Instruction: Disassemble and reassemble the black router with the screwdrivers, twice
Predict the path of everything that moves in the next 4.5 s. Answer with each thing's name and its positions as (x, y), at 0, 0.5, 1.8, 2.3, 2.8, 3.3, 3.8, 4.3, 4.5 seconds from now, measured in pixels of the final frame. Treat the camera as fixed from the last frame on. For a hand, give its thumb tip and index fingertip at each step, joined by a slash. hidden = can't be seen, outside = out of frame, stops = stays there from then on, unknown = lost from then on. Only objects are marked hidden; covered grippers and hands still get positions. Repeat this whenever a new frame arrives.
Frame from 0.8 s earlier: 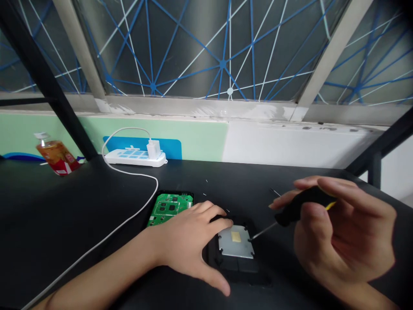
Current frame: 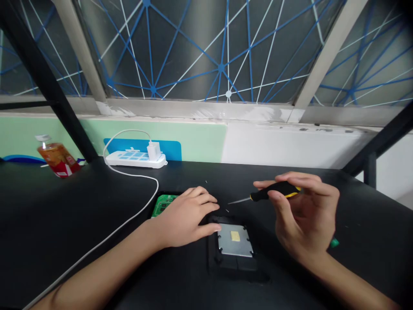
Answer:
black and yellow screwdriver: (270, 193) (276, 200) (256, 212) (259, 214) (256, 217) (254, 219) (250, 217) (248, 206) (248, 201)
black router cover: (235, 249) (235, 249) (246, 253) stops
left hand: (221, 228)/(222, 210) (228, 263)/(231, 216) (241, 301)/(242, 230) (243, 301)/(242, 233) (240, 300)/(240, 233) (241, 296)/(239, 235) (241, 301)/(240, 237) (242, 301)/(241, 237) (244, 303)/(241, 237)
right hand: (270, 193)/(291, 181) (278, 193)/(288, 175) (253, 220)/(271, 193) (261, 223)/(273, 198) (265, 225)/(272, 201) (260, 228)/(263, 202) (260, 219)/(251, 199) (256, 198)/(238, 185) (238, 195)/(238, 185)

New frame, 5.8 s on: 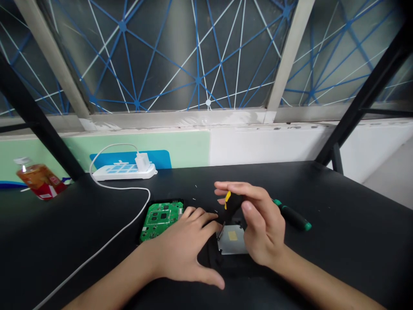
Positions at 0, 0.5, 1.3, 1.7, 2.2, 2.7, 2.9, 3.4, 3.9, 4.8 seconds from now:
black and yellow screwdriver: (229, 208) (231, 208) (231, 208) (232, 210) (230, 210) (227, 211) (228, 208) (250, 195) (237, 182) hidden
left hand: (230, 291)/(225, 234) (229, 290)/(222, 238) (228, 287)/(221, 240) (228, 288)/(221, 239) (221, 247)/(219, 239) (222, 240)/(221, 236) (221, 239)/(223, 238) (211, 224)/(211, 224) (197, 213)/(200, 212) (229, 295)/(225, 221)
right hand: (242, 203)/(229, 189) (232, 207)/(230, 194) (239, 207)/(229, 190) (242, 205)/(231, 191) (237, 209)/(228, 191) (230, 212)/(228, 196) (230, 210)/(227, 194) (261, 196)/(267, 177) (231, 181)/(229, 174) (219, 193)/(217, 186)

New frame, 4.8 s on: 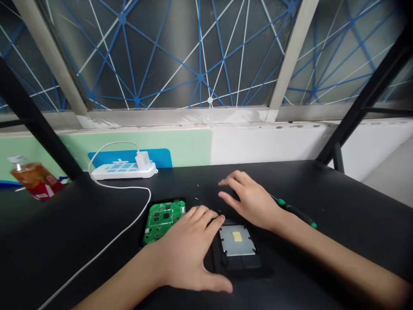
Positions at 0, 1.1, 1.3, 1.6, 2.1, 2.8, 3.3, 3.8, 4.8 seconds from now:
silver metal plate with yellow pad: (237, 240) (225, 239) (225, 234) (223, 225) (218, 215) (218, 215) (225, 229) (224, 229) (215, 211)
black router cover: (237, 249) (226, 248) (225, 244) stops
left hand: (236, 299)/(229, 222) (219, 298)/(222, 225) (227, 277)/(225, 222) (221, 248)/(219, 211) (212, 229)/(213, 205) (211, 229)/(211, 203) (226, 240)/(224, 212) (233, 255)/(230, 207) (208, 224)/(209, 199)
right hand: (222, 193)/(220, 186) (234, 262)/(223, 228) (231, 256)/(223, 222) (226, 242)/(223, 213) (227, 228)/(223, 203) (230, 228)/(224, 202) (225, 256)/(222, 210) (222, 242)/(213, 211) (227, 221)/(221, 196)

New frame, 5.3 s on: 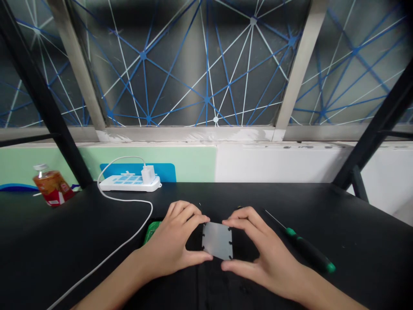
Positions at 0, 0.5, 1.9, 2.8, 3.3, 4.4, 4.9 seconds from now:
black and yellow screwdriver: (240, 208) (240, 208) (240, 208) (240, 208) (248, 216) (245, 211) (237, 215)
silver metal plate with yellow pad: (217, 240) (223, 253) (214, 241) (225, 273) (225, 277) (230, 277) (230, 277)
left hand: (208, 257)/(209, 223) (223, 274)/(223, 236) (205, 257)/(212, 230) (221, 297)/(220, 264) (221, 277)/(222, 259) (194, 224)/(195, 221) (195, 226)/(196, 225)
right hand: (225, 262)/(224, 225) (223, 293)/(220, 225) (227, 258)/(222, 229) (237, 216)/(232, 212) (237, 212)/(235, 207) (247, 217)/(260, 196) (244, 223)/(252, 201)

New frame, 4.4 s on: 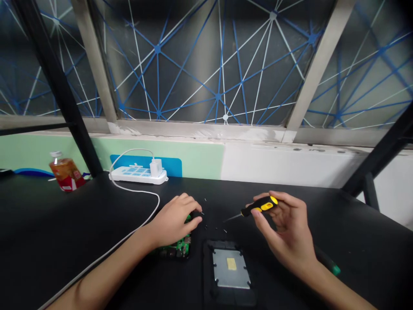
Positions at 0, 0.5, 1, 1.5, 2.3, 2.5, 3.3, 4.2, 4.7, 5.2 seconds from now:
black and yellow screwdriver: (256, 208) (246, 211) (259, 208) (257, 208) (257, 208) (259, 207) (265, 208) (264, 208) (265, 207) (268, 207)
left hand: (200, 218)/(202, 215) (202, 220)/(203, 219) (213, 235)/(215, 233) (215, 239)/(217, 237) (244, 286)/(244, 254) (248, 288)/(247, 255) (247, 287)/(247, 260) (246, 287)/(245, 259) (244, 285)/(244, 261) (240, 275)/(239, 261)
right hand: (255, 214)/(270, 195) (251, 219)/(262, 198) (262, 202)/(269, 186) (259, 200)/(265, 187) (258, 201)/(264, 187) (258, 201)/(263, 187) (260, 201)/(267, 186) (260, 202)/(267, 187) (261, 202)/(267, 187) (265, 202)/(272, 186)

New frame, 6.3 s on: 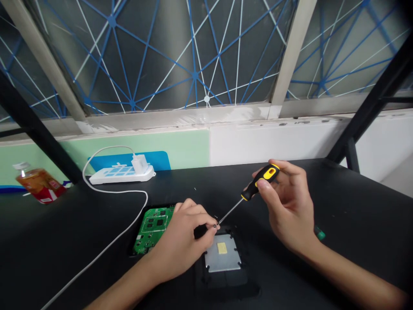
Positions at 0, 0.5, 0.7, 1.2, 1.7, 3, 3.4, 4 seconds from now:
black and yellow screwdriver: (254, 187) (252, 192) (252, 195) (258, 195) (260, 191) (244, 197) (248, 206) (248, 204)
left hand: (213, 226)/(219, 234) (211, 230)/(219, 237) (210, 231)/(220, 239) (211, 226)/(218, 235) (209, 232)/(222, 224) (217, 262)/(223, 245) outside/(223, 236) outside/(218, 243)
right hand: (260, 180)/(270, 166) (256, 190)/(269, 169) (256, 194)/(270, 171) (261, 201)/(283, 175) (260, 191)/(276, 165) (254, 198)/(249, 168) (244, 202)/(251, 181) (253, 198)/(246, 175)

